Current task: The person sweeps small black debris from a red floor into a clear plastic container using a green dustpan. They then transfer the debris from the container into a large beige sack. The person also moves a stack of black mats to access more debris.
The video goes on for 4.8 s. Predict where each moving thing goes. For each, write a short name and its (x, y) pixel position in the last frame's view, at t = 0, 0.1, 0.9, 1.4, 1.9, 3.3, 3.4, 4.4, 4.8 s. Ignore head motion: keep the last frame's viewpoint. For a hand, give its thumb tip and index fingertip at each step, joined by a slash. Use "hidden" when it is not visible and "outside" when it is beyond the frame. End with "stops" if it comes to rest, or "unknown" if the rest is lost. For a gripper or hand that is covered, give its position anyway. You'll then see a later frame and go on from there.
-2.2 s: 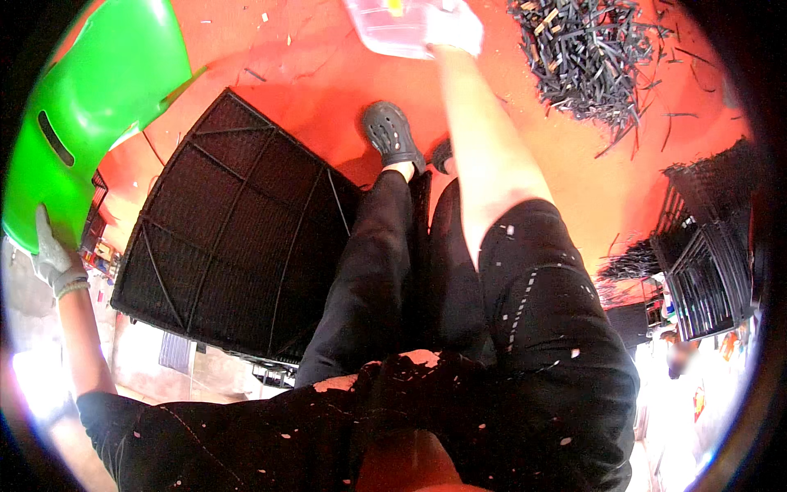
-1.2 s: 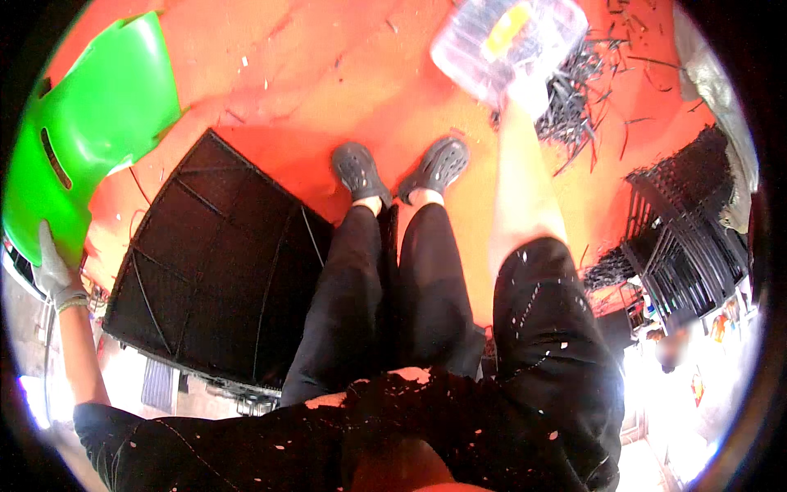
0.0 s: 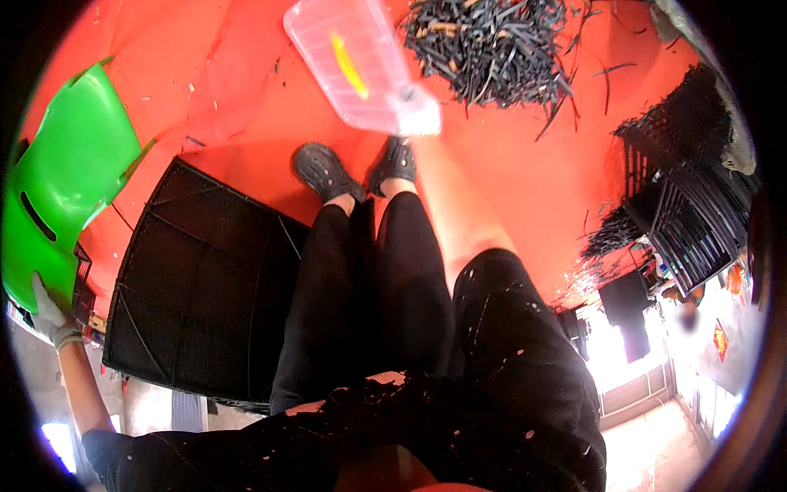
green plastic chair: (64, 178) (68, 179) (70, 187) (73, 179) (83, 187) (55, 174) stops
clear plastic lid with yellow handle: (349, 64) (396, 52) (481, 74) (361, 91) (478, 77) outside outside outside outside
left hand: (34, 275)/(38, 276) (34, 277)/(39, 270) (34, 275)/(42, 268) (33, 273)/(41, 268) (41, 255)/(48, 253) (38, 275)/(49, 265) (39, 282)/(52, 269) (30, 279)/(42, 265) (27, 280)/(40, 267)
right hand: (400, 95)/(406, 91) (435, 79)/(446, 78) (507, 105)/(517, 105) (414, 110)/(422, 104) (524, 102)/(533, 97) outside outside outside outside

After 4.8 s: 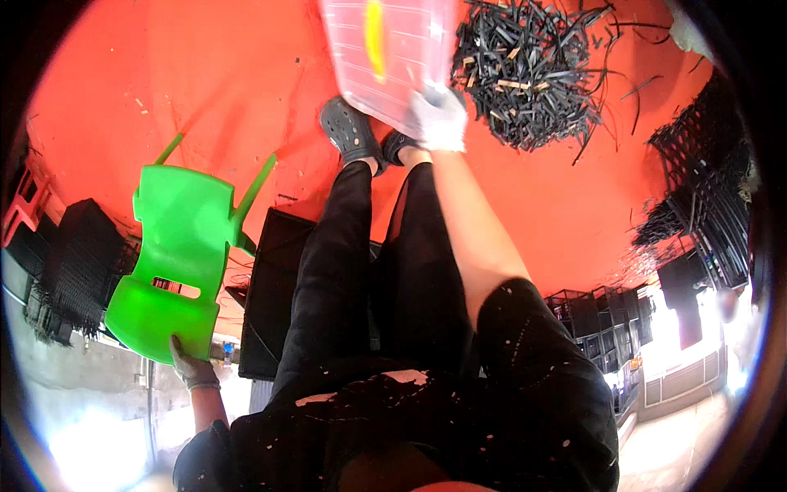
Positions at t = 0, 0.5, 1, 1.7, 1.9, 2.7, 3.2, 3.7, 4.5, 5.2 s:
green plastic chair: (176, 256) (178, 256) (178, 258) (183, 257) (184, 263) (183, 259) (178, 267) (142, 187) (117, 58) (117, 58)
clear plastic lid with yellow handle: (384, 49) (524, 54) (590, 56) (504, 44) (399, 65) (410, 77) (615, 128) (615, 186) (603, 230) (602, 61)
left hand: (169, 339)/(178, 325) (168, 336)/(177, 322) (172, 336)/(180, 323) (176, 337)/(185, 323) (177, 340)/(184, 327) (171, 335)/(177, 320) (173, 332)/(177, 317) (131, 308)/(120, 288) (100, 257)/(101, 249) (462, 262)/(476, 208)
right hand: (410, 94)/(418, 88) (540, 97)/(538, 93) (567, 107)/(568, 91) (517, 65)/(522, 58) (425, 83)/(432, 81) (450, 117)/(456, 112) (605, 181)/(609, 179) (601, 246)/(603, 241) (584, 271)/(580, 266) (606, 139)/(599, 135)

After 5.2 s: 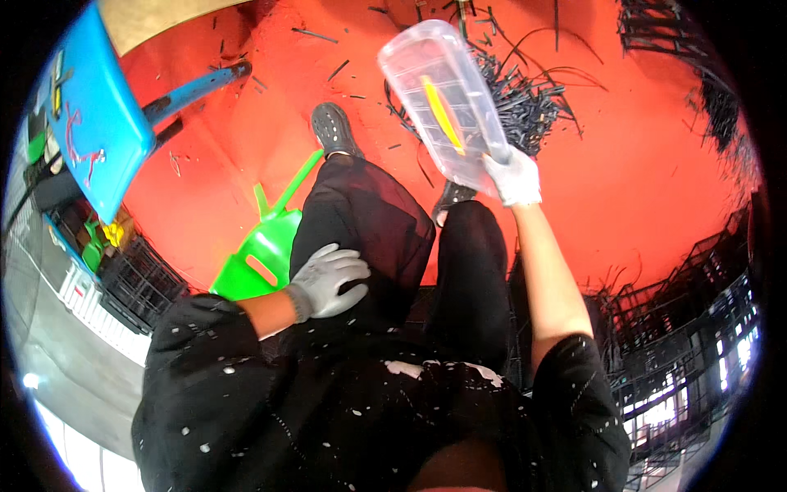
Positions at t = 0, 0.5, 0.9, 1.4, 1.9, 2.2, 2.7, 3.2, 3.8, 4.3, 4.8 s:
clear plastic lid with yellow handle: (443, 111) (431, 106) (347, 65) (462, 104) (384, 29) (499, 102) (594, 151) (591, 132) (594, 172) (535, 133) (568, 179)
left hand: (361, 290)/(365, 272) (316, 288)/(322, 274) (308, 287)/(313, 277) (306, 285)/(312, 276) (303, 280)/(309, 272) (307, 277)/(313, 272) (329, 280)/(330, 278) (348, 287)/(350, 284) (352, 286)/(350, 286) (354, 291)/(355, 288) (347, 274)/(345, 272)
right hand: (485, 157)/(492, 151) (452, 135)/(460, 137) (374, 97)/(383, 93) (457, 138)/(465, 145) (404, 53)/(407, 57) (487, 129)/(489, 136) (574, 184)/(571, 186) (589, 142)/(593, 138) (575, 211)/(586, 208) (534, 175)/(538, 171) (547, 220)/(549, 220)

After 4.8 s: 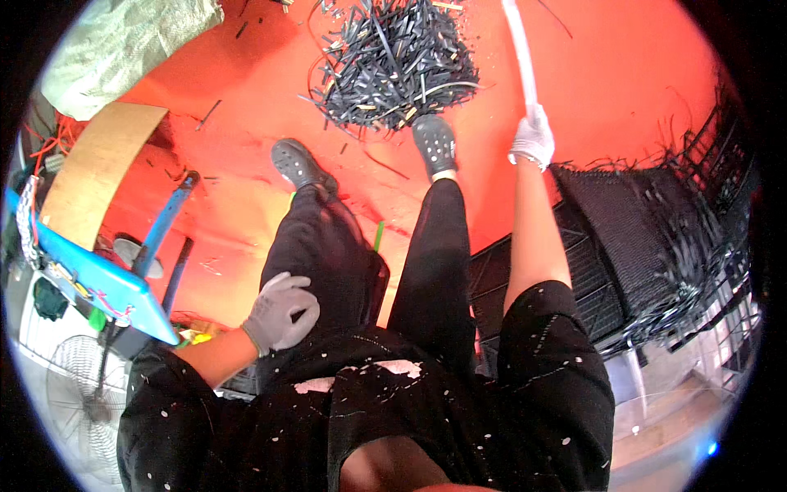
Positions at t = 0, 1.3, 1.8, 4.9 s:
clear plastic lid with yellow handle: (519, 49) (531, 144) stops
left hand: (312, 311)/(311, 310) (334, 280)/(346, 244) (351, 282)/(341, 275) unknown
right hand: (528, 111)/(534, 108) (469, 220)/(462, 212) (464, 229)/(459, 218) outside

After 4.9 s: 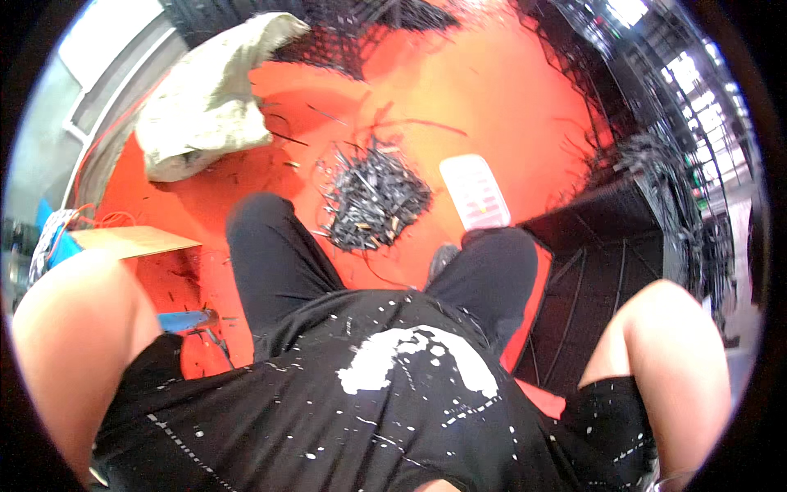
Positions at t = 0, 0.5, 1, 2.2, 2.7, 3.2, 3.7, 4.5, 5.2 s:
large beige woven sack: (207, 105) (207, 105) (207, 105) (239, 116) (249, 166) (255, 170) (285, 143) (257, 139) (222, 141)
right hand: outside (609, 211)/(593, 167) (462, 184)/(457, 185) (399, 202)/(398, 201) (352, 216)/(354, 197) (308, 177)/(311, 182) (301, 179)/(299, 176) (321, 157)/(318, 156) (227, 176)/(228, 168)

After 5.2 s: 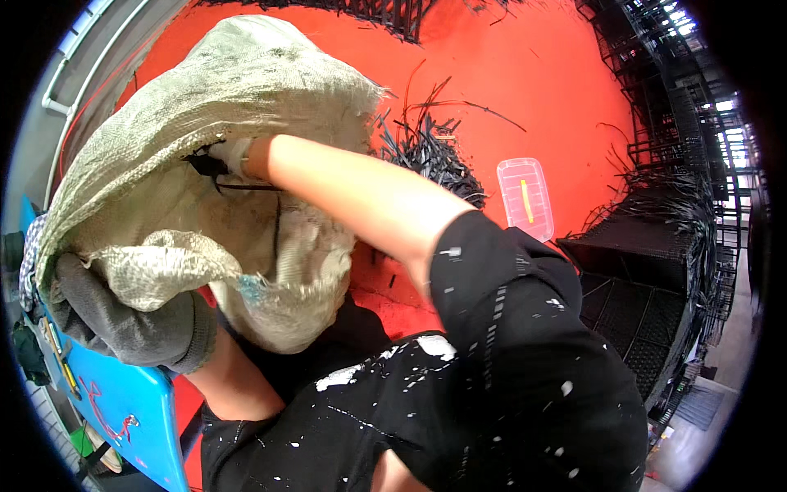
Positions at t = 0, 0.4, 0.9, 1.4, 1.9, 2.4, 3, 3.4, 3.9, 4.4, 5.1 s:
large beige woven sack: (221, 178) (262, 177) (277, 170) (356, 176) (342, 157) (325, 170) (311, 186) (312, 185) (301, 193) (299, 192) (309, 165)
bunch of black plastic strip scraps: (430, 162) (430, 162) (430, 162) (430, 162) (430, 162) (430, 162) (430, 162) (430, 162) (422, 179) (420, 176) (438, 178)
left hand: (107, 236)/(64, 236) (127, 215)/(86, 212) (224, 161)/(210, 127) (295, 172)/(291, 141) (272, 155)/(266, 126) (238, 180)/(236, 138) (227, 210)/(218, 162) (238, 203)/(215, 167) (214, 206)/(196, 176) (223, 213)/(206, 176) (293, 133)/(288, 118)
right hand: (224, 181)/(224, 166) (400, 162)/(399, 170) (326, 169)/(335, 158) (396, 171)/(402, 156) (433, 183)/(455, 168) (403, 242)/(394, 214) (396, 226)/(393, 195) (381, 243)/(377, 209) (400, 196)/(401, 172) (410, 186)/(408, 180) (465, 171)/(462, 160)

